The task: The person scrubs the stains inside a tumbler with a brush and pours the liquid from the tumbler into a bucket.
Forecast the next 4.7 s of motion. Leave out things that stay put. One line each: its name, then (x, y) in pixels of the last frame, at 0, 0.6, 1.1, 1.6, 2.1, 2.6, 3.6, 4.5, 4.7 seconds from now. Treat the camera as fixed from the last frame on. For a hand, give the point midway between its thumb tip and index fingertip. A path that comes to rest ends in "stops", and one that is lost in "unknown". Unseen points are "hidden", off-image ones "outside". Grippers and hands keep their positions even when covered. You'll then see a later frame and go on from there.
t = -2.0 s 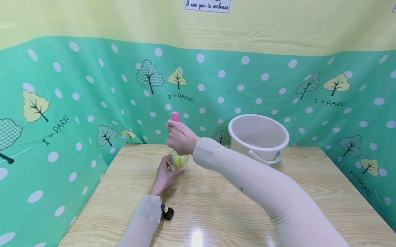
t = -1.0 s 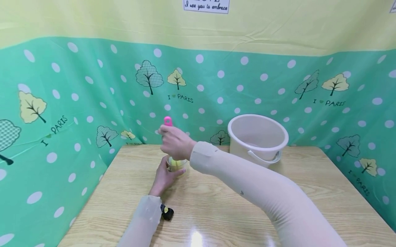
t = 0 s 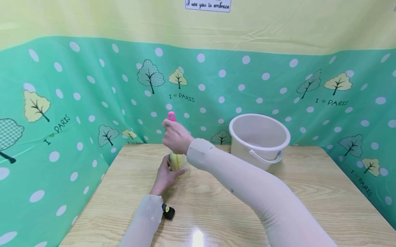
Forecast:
pink-handled yellow sponge brush: (174, 141) (180, 140) (180, 141) (178, 142) (175, 143) (176, 142) (181, 140) stops
right hand: (171, 142) (178, 142) (179, 145) (176, 147) (172, 147) (173, 143) (180, 143) stops

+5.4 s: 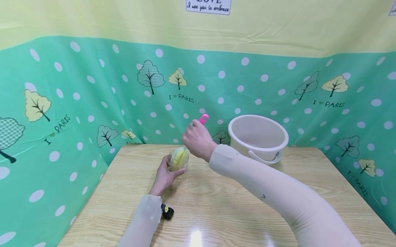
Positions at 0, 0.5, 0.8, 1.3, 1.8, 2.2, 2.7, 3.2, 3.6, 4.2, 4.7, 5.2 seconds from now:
pink-handled yellow sponge brush: (190, 141) (196, 145) (198, 147) (200, 149) (201, 150) (202, 151) (202, 151) (204, 151) (204, 151) (205, 151) (206, 153) (208, 153)
right hand: (190, 141) (196, 141) (196, 146) (199, 149) (199, 151) (200, 152) (199, 152) (201, 152) (203, 153) (205, 152) (204, 152) (207, 156)

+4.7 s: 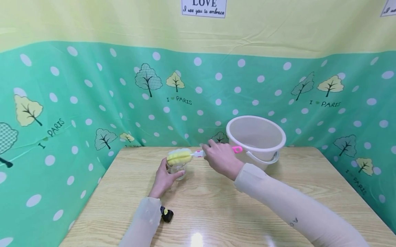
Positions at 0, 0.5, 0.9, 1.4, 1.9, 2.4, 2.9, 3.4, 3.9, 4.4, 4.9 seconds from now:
pink-handled yellow sponge brush: (204, 154) (206, 154) (207, 155) (208, 157) (209, 160) (211, 162) (215, 163) (219, 164) (223, 166) (227, 169) (231, 173)
right hand: (202, 154) (205, 157) (206, 159) (208, 161) (209, 164) (210, 166) (214, 167) (219, 169) (223, 171) (227, 174) (231, 178)

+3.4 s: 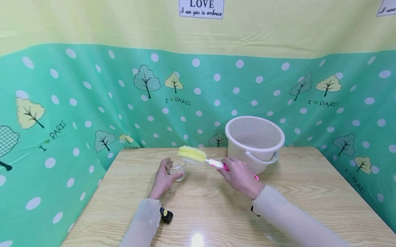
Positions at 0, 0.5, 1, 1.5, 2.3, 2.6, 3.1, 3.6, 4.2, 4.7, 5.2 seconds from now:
pink-handled yellow sponge brush: (218, 165) (222, 167) (227, 170) (231, 174) (233, 175) (233, 177) (233, 179) (231, 180) (231, 182) (231, 184) (231, 186)
right hand: (218, 170) (222, 172) (226, 175) (230, 179) (232, 180) (231, 182) (229, 184) (228, 185) (227, 185) (227, 187) (227, 189)

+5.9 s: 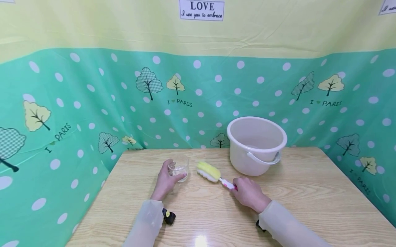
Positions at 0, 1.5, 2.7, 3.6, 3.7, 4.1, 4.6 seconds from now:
right hand: (230, 193) (233, 181) (240, 172) (244, 169) (245, 169) (249, 165) (260, 162)

